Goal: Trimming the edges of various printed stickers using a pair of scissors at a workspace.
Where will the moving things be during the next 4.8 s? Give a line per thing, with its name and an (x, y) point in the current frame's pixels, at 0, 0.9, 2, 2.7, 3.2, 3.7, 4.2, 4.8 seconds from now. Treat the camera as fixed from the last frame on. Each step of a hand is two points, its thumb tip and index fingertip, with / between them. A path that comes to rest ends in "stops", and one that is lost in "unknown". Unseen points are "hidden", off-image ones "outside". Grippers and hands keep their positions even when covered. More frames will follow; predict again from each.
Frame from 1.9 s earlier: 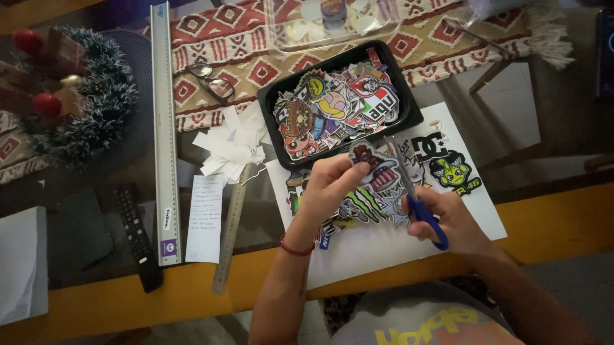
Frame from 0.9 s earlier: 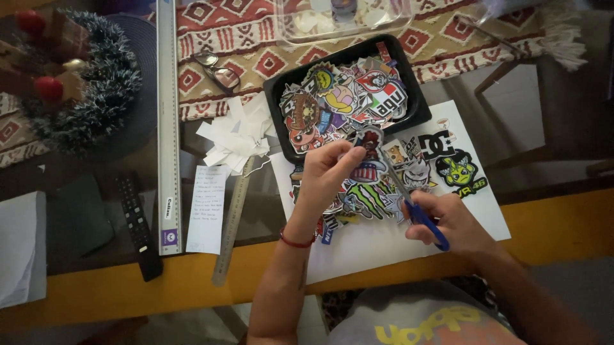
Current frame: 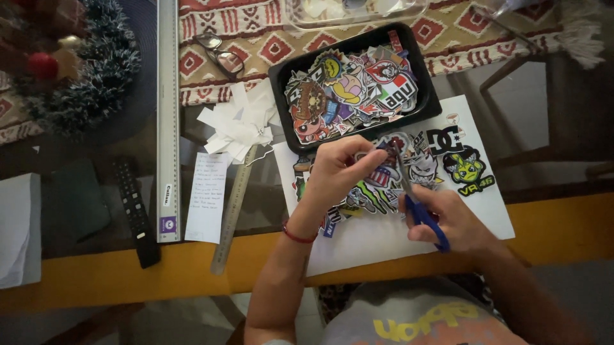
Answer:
blue-handled scissors: (410, 196) (424, 190) (417, 195) (420, 192) (416, 195) (417, 195) (425, 193) (426, 193)
cartoon sticker with striped top hat: (385, 162) (401, 165) (396, 166) (399, 166) (391, 165) (397, 168) (411, 175) (420, 176)
left hand: (385, 154)/(381, 162) (395, 163)/(390, 174) (392, 159)/(389, 170) (392, 161)/(390, 170) (387, 156)/(390, 163) (394, 161)/(394, 170) (401, 168)/(397, 180) (407, 172)/(399, 186)
right hand: (404, 239)/(403, 220) (419, 233)/(407, 213) (409, 234)/(409, 224) (415, 231)/(408, 216) (416, 234)/(413, 221) (412, 236)/(407, 220) (426, 235)/(400, 210) (432, 232)/(402, 213)

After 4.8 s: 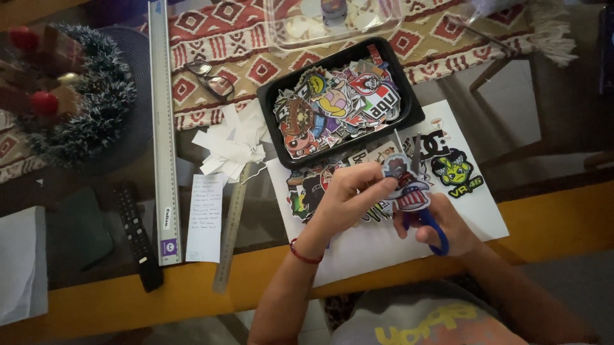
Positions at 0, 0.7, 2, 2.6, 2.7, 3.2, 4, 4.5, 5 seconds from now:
cartoon sticker with striped top hat: (405, 183) (403, 183) (382, 179) (400, 185) (396, 183) (380, 180) (389, 168) (389, 164) (383, 161)
left hand: (392, 180)/(386, 194) (392, 179)/(381, 195) (378, 169)/(381, 181) (389, 176)/(387, 189) (388, 175)/(385, 187) (378, 172)/(380, 178) (391, 179)/(388, 195) (387, 176)/(385, 195) (381, 173)/(380, 186)
right hand: (422, 237)/(393, 220) (416, 234)/(405, 224) (411, 236)/(407, 222) (415, 235)/(400, 219) (414, 235)/(402, 220) (415, 235)/(410, 223) (412, 229)/(399, 210) (416, 229)/(400, 210) (417, 230)/(408, 214)

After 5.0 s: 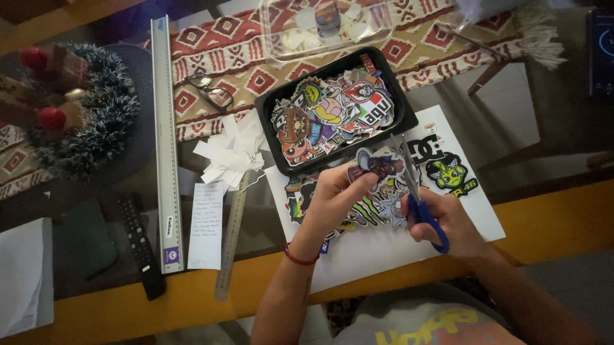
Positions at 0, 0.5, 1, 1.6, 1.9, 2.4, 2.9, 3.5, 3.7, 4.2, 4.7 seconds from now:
blue-handled scissors: (414, 196) (414, 192) (413, 195) (410, 199) (408, 197) (406, 198) (400, 202) (395, 206) (394, 206) (404, 201) (406, 198)
left hand: (374, 179)/(374, 191) (380, 180)/(377, 197) (371, 174)/(370, 187) (363, 169)/(361, 185) (379, 183)/(374, 196) (382, 178)/(379, 198) (373, 172)/(370, 193) (363, 167)/(369, 180) (364, 167)/(369, 180) (381, 181)/(374, 196) (381, 182)/(376, 197)
right hand: (412, 233)/(404, 217) (413, 231)/(396, 212) (410, 235)/(403, 218) (408, 237)/(405, 225) (405, 236)/(397, 222) (406, 238)/(387, 216) (401, 246)/(392, 228) (395, 249)/(391, 231) (394, 248)/(390, 231) (403, 245)/(388, 227) (410, 242)/(389, 220)

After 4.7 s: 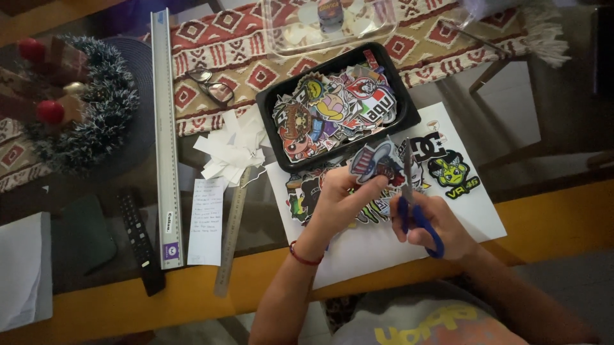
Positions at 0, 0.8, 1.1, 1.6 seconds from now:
cartoon sticker with striped top hat: (377, 165) (388, 173) (397, 180) (391, 175)
left hand: (384, 180)/(378, 195) (382, 181)/(384, 191) (399, 189)/(398, 193) (388, 182)/(383, 192)
right hand: (412, 240)/(391, 218) (417, 239)/(394, 218) (417, 238)/(397, 219) (416, 236)/(404, 216)

